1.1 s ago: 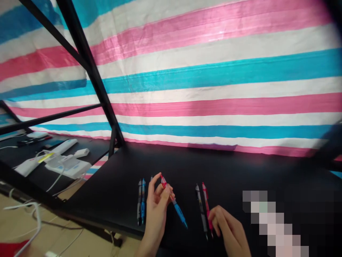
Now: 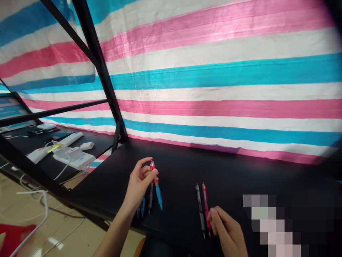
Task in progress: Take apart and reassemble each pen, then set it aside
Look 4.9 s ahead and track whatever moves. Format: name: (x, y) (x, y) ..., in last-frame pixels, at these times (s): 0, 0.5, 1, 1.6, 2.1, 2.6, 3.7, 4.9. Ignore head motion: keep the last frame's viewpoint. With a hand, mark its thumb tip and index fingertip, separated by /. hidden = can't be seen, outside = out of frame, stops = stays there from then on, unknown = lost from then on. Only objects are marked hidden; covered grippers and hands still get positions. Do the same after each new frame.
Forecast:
black pen with grey grip: (200, 210) (200, 210) (200, 210) (200, 210) (200, 210) (200, 210) (193, 202) (193, 202)
left hand: (158, 169)/(152, 160) (163, 169)/(160, 163) (161, 176)/(160, 171) (168, 175)/(164, 171) (192, 201)/(200, 193) (189, 205)/(204, 207) (187, 200)/(198, 201) (182, 199)/(181, 194)
right hand: (211, 208)/(213, 231) (209, 209)/(212, 230) (213, 211)/(214, 233) (333, 239)/(309, 223) (285, 217)/(267, 202) (278, 218)/(262, 201) (208, 209)/(207, 198) (215, 207)/(209, 210)

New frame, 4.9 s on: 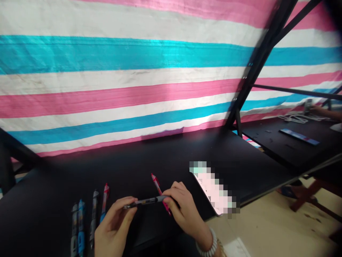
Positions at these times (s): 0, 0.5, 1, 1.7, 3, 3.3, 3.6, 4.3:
black pen with grey grip: (148, 201) (145, 204) (145, 201) (145, 203) (138, 204) (148, 204) (148, 198) (131, 200)
left hand: (133, 207)/(132, 203) (133, 207)/(131, 204) (133, 205)/(130, 202) (133, 208)/(130, 204) (120, 210)/(121, 211) (130, 207)/(130, 206) (121, 202)/(122, 200) (119, 209)/(123, 208)
right hand: (165, 196)/(161, 202) (167, 194)/(166, 204) (169, 190)/(169, 202) (169, 193)/(171, 202) (177, 193)/(177, 192) (166, 202)/(167, 199) (172, 196)/(170, 194) (179, 193)/(179, 189)

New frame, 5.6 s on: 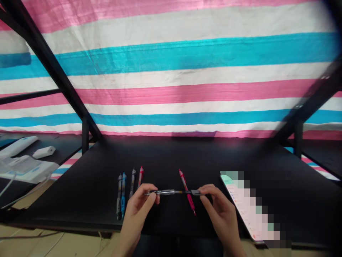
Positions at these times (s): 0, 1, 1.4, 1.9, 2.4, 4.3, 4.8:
black pen with grey grip: (172, 192) (175, 195) (175, 194) (173, 193) (173, 193) (180, 183) (180, 182)
left hand: (155, 192)/(156, 191) (164, 194)/(165, 193) (163, 189)/(164, 188) (161, 187)/(162, 185) (162, 187)/(161, 181) (176, 173)/(164, 167) (175, 175)/(163, 170)
right hand: (203, 195)/(201, 195) (196, 196)/(190, 185) (195, 196)/(188, 199) (192, 198)/(187, 202) (190, 200)/(188, 198) unknown

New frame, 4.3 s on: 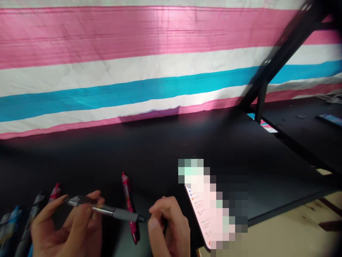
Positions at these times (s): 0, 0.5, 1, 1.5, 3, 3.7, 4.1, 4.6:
black pen with grey grip: (107, 210) (107, 209) (105, 211) (91, 221) outside outside stops
red pen with pink grip: (130, 208) (130, 208) (130, 208) (130, 208) (130, 208) (114, 227) (111, 227) (104, 222)
left hand: (91, 202)/(63, 198) (88, 206)/(61, 206) (89, 204)/(62, 204) (76, 211)/(53, 203) (42, 210)/(51, 191) (81, 255)/outside (62, 256)/(73, 246) outside/(68, 237)

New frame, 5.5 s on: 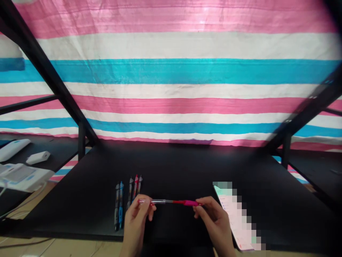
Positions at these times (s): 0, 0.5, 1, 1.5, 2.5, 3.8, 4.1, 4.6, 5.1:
red pen with pink grip: (171, 201) (179, 201) (171, 205) (169, 207) (166, 204) (143, 199) (138, 191) (143, 195) (142, 195)
left hand: (148, 197)/(151, 205) (148, 197)/(150, 200) (160, 202)/(161, 204) (159, 203)/(160, 204) (156, 202)/(157, 199) (135, 184)/(130, 178) (134, 175)/(130, 171) (149, 176)/(145, 171) (141, 190)/(140, 179)
right hand: (195, 204)/(195, 203) (202, 204)/(201, 203) (192, 208)/(189, 212) (188, 209)/(185, 212) (185, 204)/(187, 220) (181, 206)/(175, 213) (181, 206)/(176, 213) (188, 210)/(182, 215) (188, 213)/(184, 218)

